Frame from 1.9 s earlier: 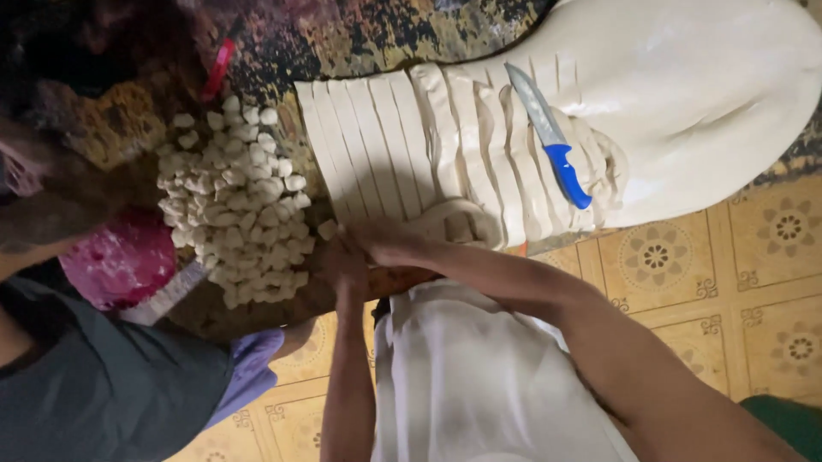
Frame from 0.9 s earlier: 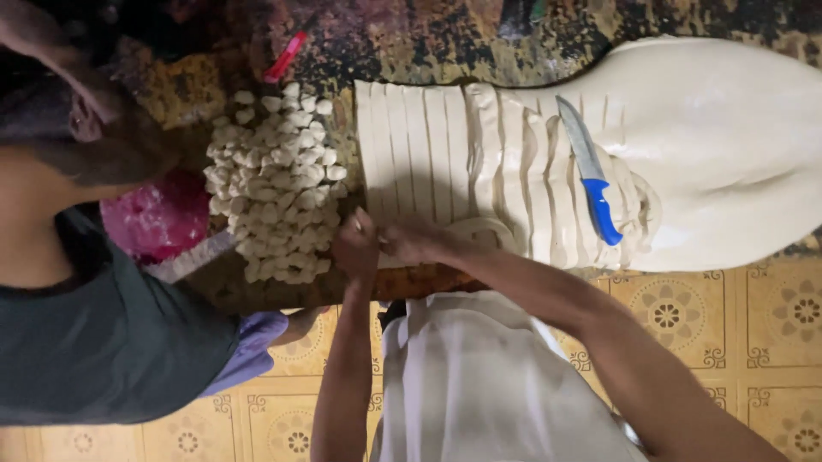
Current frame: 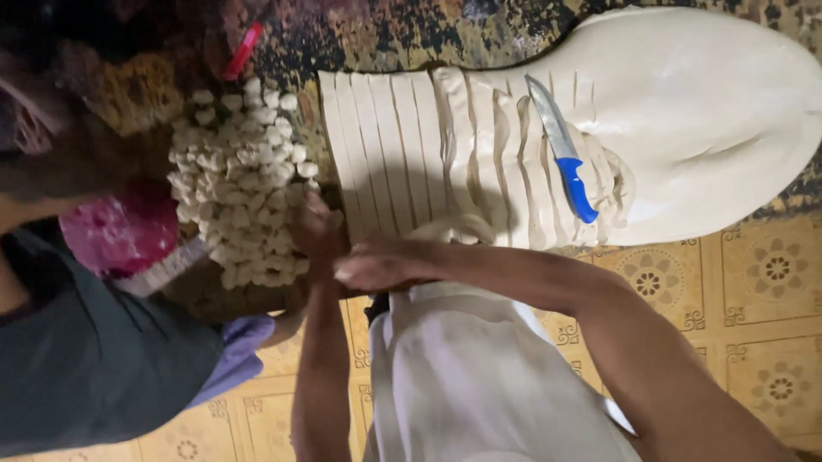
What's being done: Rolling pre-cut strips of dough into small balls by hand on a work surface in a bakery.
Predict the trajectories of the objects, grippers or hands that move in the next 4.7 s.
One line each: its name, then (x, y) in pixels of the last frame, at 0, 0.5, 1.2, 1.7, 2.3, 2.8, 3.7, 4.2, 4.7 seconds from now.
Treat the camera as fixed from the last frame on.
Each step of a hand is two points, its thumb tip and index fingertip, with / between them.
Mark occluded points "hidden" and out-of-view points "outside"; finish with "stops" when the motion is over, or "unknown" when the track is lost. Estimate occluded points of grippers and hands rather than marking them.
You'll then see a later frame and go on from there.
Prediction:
long dough strip: (447, 228) (455, 229) (451, 241) (433, 251) (454, 244) (429, 249) (386, 258) (434, 270) (373, 256)
left hand: (316, 202)/(307, 212) (362, 248)/(363, 244) (373, 232)/(368, 232) (318, 209)/(297, 204) (360, 229)/(363, 248) (367, 237)/(365, 244) (344, 256)/(358, 239) (330, 215)/(302, 200) (353, 227)/(356, 249)
right hand: (335, 258)/(352, 277) (368, 252)/(377, 246) (357, 240)/(363, 237) (352, 283)/(344, 281) (361, 243)/(378, 255) (357, 223)/(361, 234) (367, 251)/(376, 251) (357, 221)/(361, 237) (360, 231)/(369, 255)

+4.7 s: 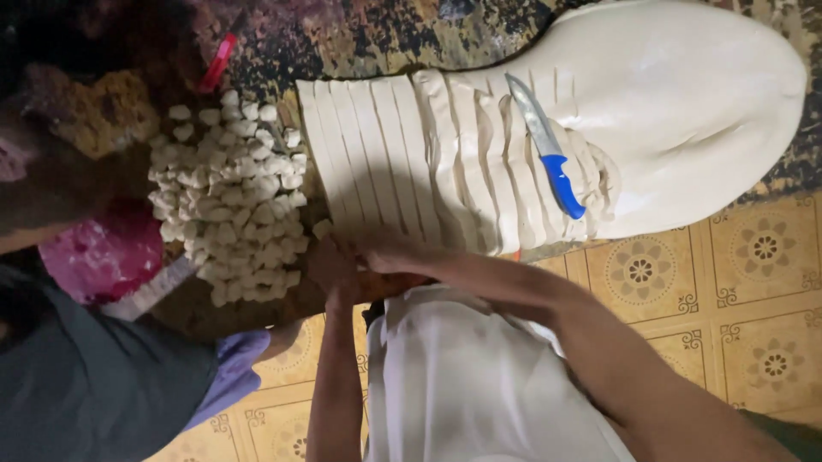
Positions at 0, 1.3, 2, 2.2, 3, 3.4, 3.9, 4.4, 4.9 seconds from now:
long dough strip: (360, 261) hidden (307, 281) (318, 277) (353, 264) (366, 259) (362, 259) (358, 259) (353, 259)
left hand: (338, 232)/(342, 254) (350, 252)/(342, 237) (276, 219)/(247, 215) (341, 240)/(329, 231) (304, 222)/(289, 213) (344, 241)/(347, 236) (334, 234)/(338, 248) (331, 237)/(315, 235) (317, 227)/(312, 234)
right hand: (344, 237)/(355, 260) (324, 239)/(330, 241) (305, 294)/(340, 302) (342, 241)/(337, 243) (340, 223)/(332, 213) (348, 261)/(348, 255) (360, 256)/(364, 262) (358, 252)/(364, 251) (332, 266)/(357, 263)

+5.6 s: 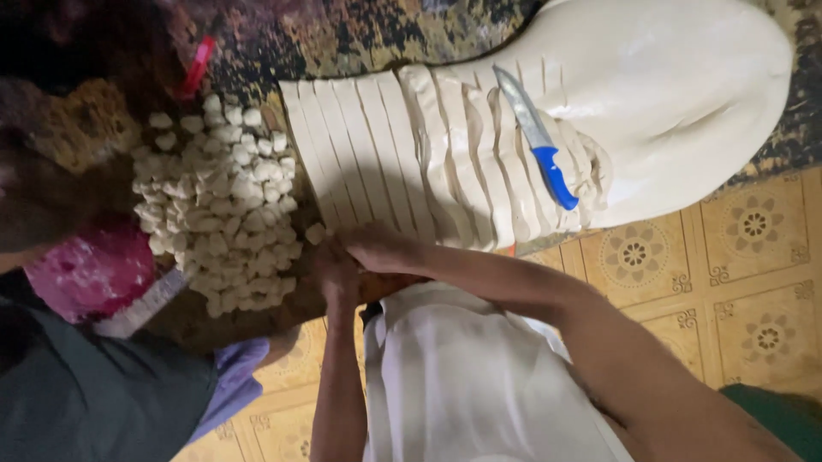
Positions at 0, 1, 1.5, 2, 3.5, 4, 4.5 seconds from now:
long dough strip: hidden (395, 272) (383, 276) (370, 280) hidden hidden hidden
long dough strip: hidden (434, 160) (434, 160) (434, 160) (413, 211) (377, 265) (378, 286)
left hand: (329, 236)/(343, 245) (374, 244)/(372, 259) (332, 269)/(320, 249) (244, 235)/(247, 231) (355, 285)/(342, 285) (331, 329)/(305, 314) (325, 324)/(313, 318)
right hand: (343, 263)/(355, 262) (392, 269)/(402, 268) (333, 276)/(350, 281) (373, 279)/(390, 274) (448, 118)/(439, 91) (429, 260)/(429, 242) (427, 295)/(422, 277)

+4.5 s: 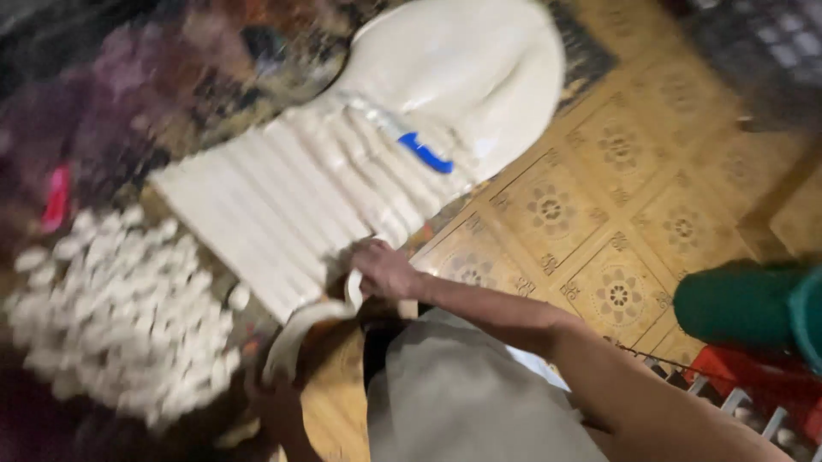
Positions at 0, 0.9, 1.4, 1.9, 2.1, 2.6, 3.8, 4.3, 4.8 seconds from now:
long dough strip: (321, 312) (340, 156) (339, 157) (340, 157) (340, 158) (336, 148) (339, 161) (340, 144) (342, 157)
left hand: (276, 367)/(264, 369) (325, 265)/(337, 278) (285, 272)/(300, 286) (326, 274)/(323, 280) (299, 278)/(320, 293) (278, 261)/(224, 266) (308, 262)/(311, 276) (279, 240)/(253, 258) (269, 258)/(287, 270)
right hand: (359, 286)/(347, 270) (353, 260)/(333, 238) (332, 284)/(329, 277) (335, 276)/(301, 273) (337, 283)/(320, 276) (278, 242)/(297, 259) (324, 256)/(316, 251) (313, 254)/(277, 233) (325, 270)/(330, 261)

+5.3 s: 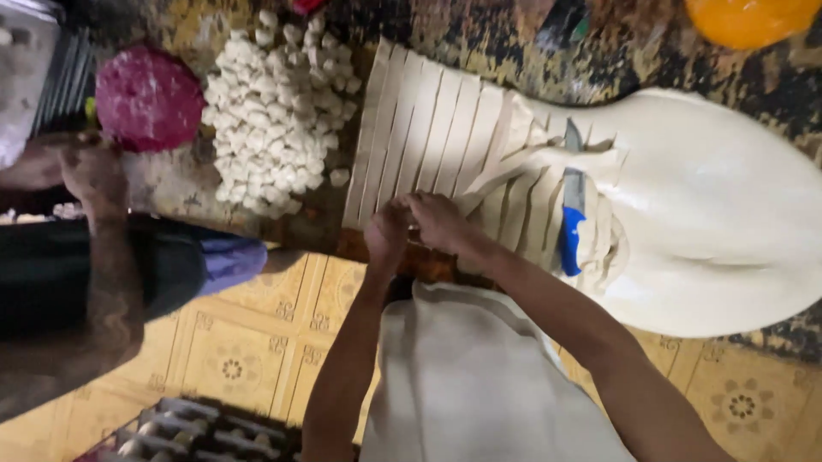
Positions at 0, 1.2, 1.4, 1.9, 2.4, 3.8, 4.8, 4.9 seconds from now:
long dough strip: hidden hidden hidden hidden hidden (500, 189) (449, 197) (451, 196)
left hand: (402, 208)/(397, 220) (371, 166)/(342, 145) (408, 208)/(397, 202) (350, 156)/(322, 142) (392, 194)/(389, 208) (416, 198)/(413, 169) (352, 233)/(358, 256) (353, 231)/(356, 256)
right hand: (421, 227)/(406, 207) (392, 203)/(393, 202) (407, 221)/(394, 199) (380, 217)/(379, 191) (404, 220)/(411, 217) (568, 160)/(578, 135) (355, 264)/(356, 245) (363, 270)/(373, 251)

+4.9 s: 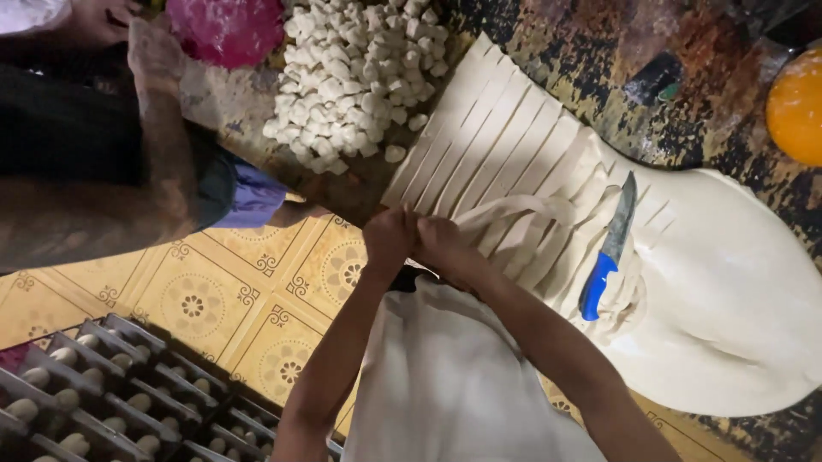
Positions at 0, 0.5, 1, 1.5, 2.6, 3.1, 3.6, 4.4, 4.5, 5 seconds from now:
long dough strip: (516, 204) (532, 206) (530, 205) (531, 208) (533, 209) (545, 211) (525, 218) (536, 219) (545, 220) (531, 224)
left hand: (410, 206)/(403, 231) (399, 159)/(377, 128) (417, 207)/(406, 224) (410, 181)/(411, 193) (424, 199)/(412, 217) (430, 211)/(424, 224) (407, 145)/(391, 140) (403, 132)/(381, 120) (411, 151)/(389, 132) (430, 201)/(421, 209)
right hand: (405, 248)/(417, 231) (406, 200)/(417, 175) (415, 243)/(420, 225) (419, 206)/(423, 195) (437, 232)/(436, 230) (433, 223)/(431, 210) (414, 235)/(413, 229) (407, 232)/(400, 206) (423, 205)/(427, 196) (424, 234)/(437, 227)

